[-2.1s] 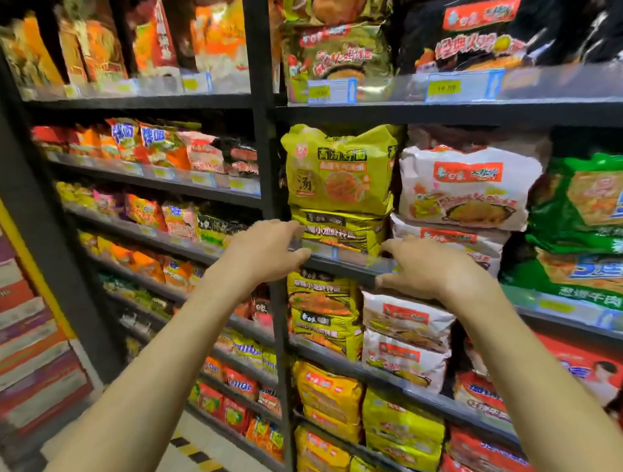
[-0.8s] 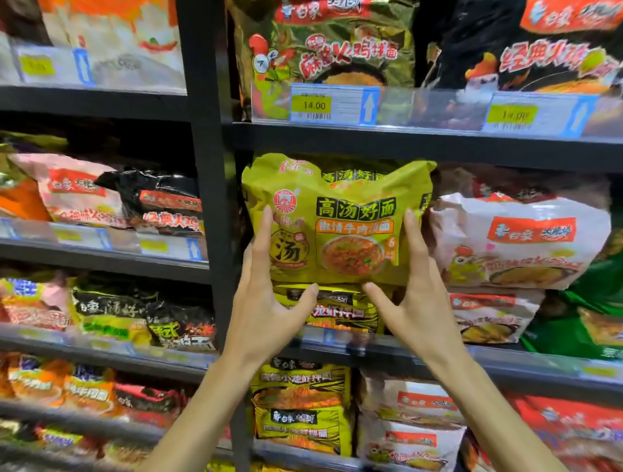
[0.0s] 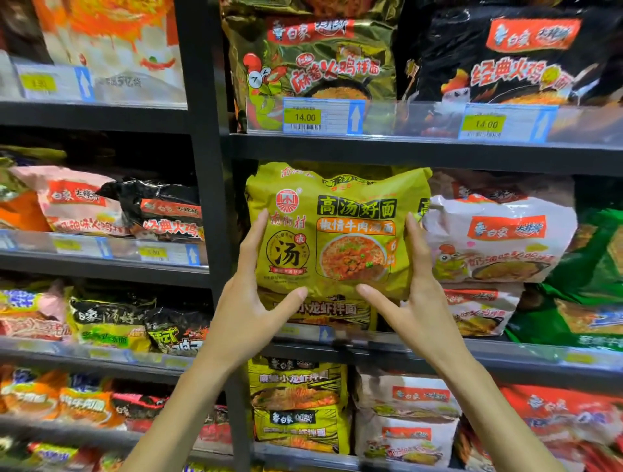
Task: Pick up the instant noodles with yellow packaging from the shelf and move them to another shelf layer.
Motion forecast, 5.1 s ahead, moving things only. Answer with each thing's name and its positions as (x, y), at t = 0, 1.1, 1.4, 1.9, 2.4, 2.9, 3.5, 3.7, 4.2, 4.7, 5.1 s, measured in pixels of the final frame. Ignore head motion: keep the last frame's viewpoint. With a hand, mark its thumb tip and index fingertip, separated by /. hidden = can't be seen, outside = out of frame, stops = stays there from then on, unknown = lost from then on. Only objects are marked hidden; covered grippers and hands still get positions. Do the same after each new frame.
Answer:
yellow instant noodle multipack: (337, 234) (343, 246) (359, 280) (474, 458) hidden hidden hidden hidden hidden outside outside
left hand: (308, 292)/(271, 208) (306, 317)/(259, 228) (311, 380)/(267, 272) outside/(314, 396) unknown
right hand: (358, 292)/(407, 214) (382, 318)/(426, 228) (410, 380)/(464, 277) outside unknown

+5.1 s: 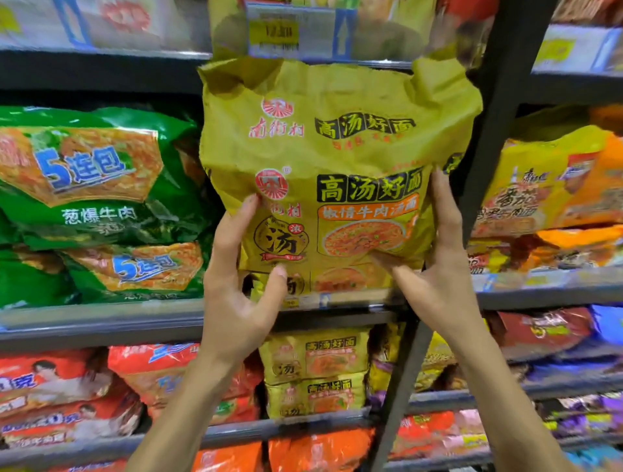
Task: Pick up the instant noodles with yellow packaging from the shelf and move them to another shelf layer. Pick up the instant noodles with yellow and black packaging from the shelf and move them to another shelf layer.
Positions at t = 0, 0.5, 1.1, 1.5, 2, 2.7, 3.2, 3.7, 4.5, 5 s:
yellow instant noodle multipack: (336, 170) (327, 174) (327, 171) (330, 173) (323, 174) (334, 174) (334, 174) (334, 174) (334, 174) hidden
left hand: (278, 262)/(248, 194) (275, 254)/(256, 198) (290, 223)/(258, 158) (288, 224)/(267, 166) (284, 237)/(263, 172) (282, 281)/(275, 221) (217, 467)/(227, 365) outside unknown
right hand: (373, 257)/(420, 170) (366, 247)/(407, 172) (361, 216)/(399, 142) (363, 217)/(405, 142) (369, 227)/(414, 148) (388, 276)/(411, 207) outside/(392, 384) unknown

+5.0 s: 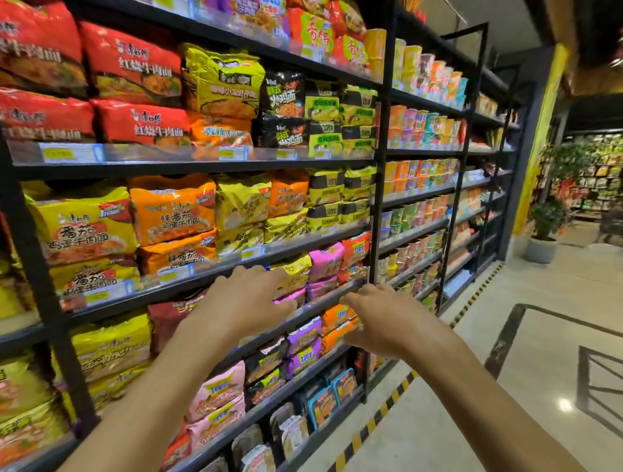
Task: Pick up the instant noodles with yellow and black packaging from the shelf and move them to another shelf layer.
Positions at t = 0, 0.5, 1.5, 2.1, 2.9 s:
left hand: (295, 299)/(288, 273) (300, 245)/(290, 229) (296, 199)/(282, 192) (233, 136)/(220, 123) (218, 106)/(205, 62)
right hand: (343, 332)/(341, 298) (330, 260)/(326, 241) (320, 211)/(312, 199) (272, 154)/(265, 140) (245, 110)/(252, 69)

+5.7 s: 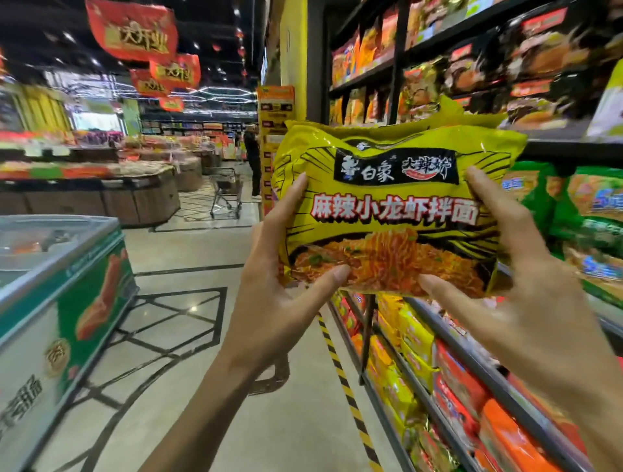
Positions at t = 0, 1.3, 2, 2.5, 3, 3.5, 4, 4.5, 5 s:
yellow and black instant noodle multipack: hidden (344, 180) (401, 178) (420, 179) (441, 180) (443, 184) (445, 184) stops

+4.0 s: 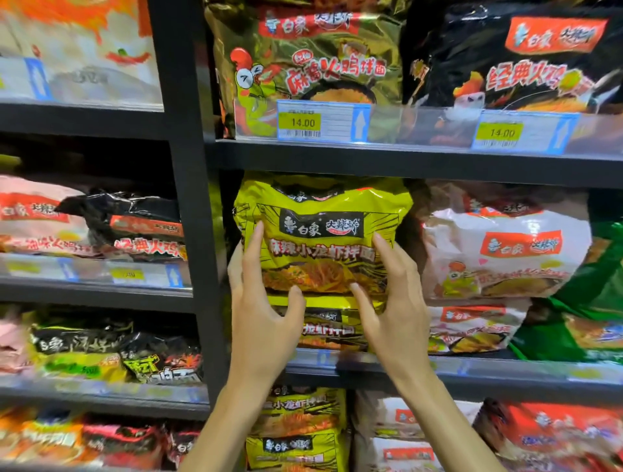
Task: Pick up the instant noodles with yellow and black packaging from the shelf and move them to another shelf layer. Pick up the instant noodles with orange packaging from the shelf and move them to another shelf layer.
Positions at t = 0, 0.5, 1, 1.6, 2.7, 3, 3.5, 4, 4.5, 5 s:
left hand: (295, 283)/(262, 221) (296, 300)/(255, 236) (306, 329)/(275, 264) (310, 351)/(304, 298) unknown
right hand: (352, 285)/(380, 235) (356, 292)/(381, 244) (363, 305)/(384, 253) (401, 372)/(394, 312) unknown

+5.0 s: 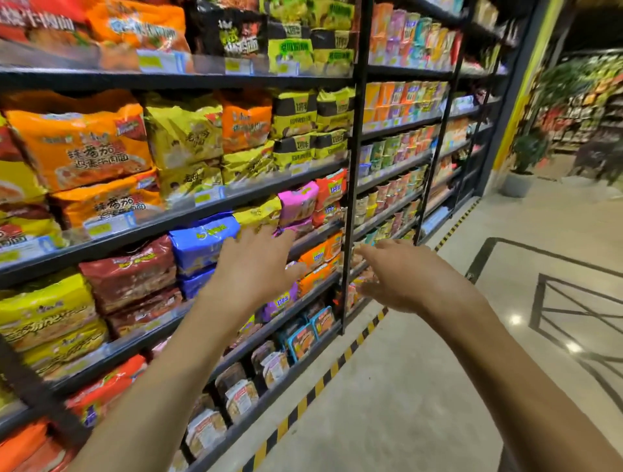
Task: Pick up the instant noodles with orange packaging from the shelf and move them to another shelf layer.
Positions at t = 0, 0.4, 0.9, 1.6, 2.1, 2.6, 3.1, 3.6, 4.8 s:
orange instant noodle multipack: (246, 122) (246, 122) (246, 122) (246, 122) (246, 122) (252, 121) (249, 123) (251, 124) (275, 123)
left hand: (305, 263)/(292, 233) (301, 213)/(286, 193) (288, 179)/(271, 167) (251, 137)/(236, 110) (249, 134)/(227, 100) (255, 136)/(234, 101) (251, 140)/(232, 102) (249, 146)/(233, 106) (273, 146)/(256, 108)
right hand: (356, 283)/(356, 249) (344, 222)/(342, 198) (319, 187)/(310, 173) (276, 130)/(273, 105) (258, 132)/(266, 102) (270, 136)/(277, 106) (267, 137)/(271, 122) (270, 138)/(279, 113) (299, 145)/(308, 104)

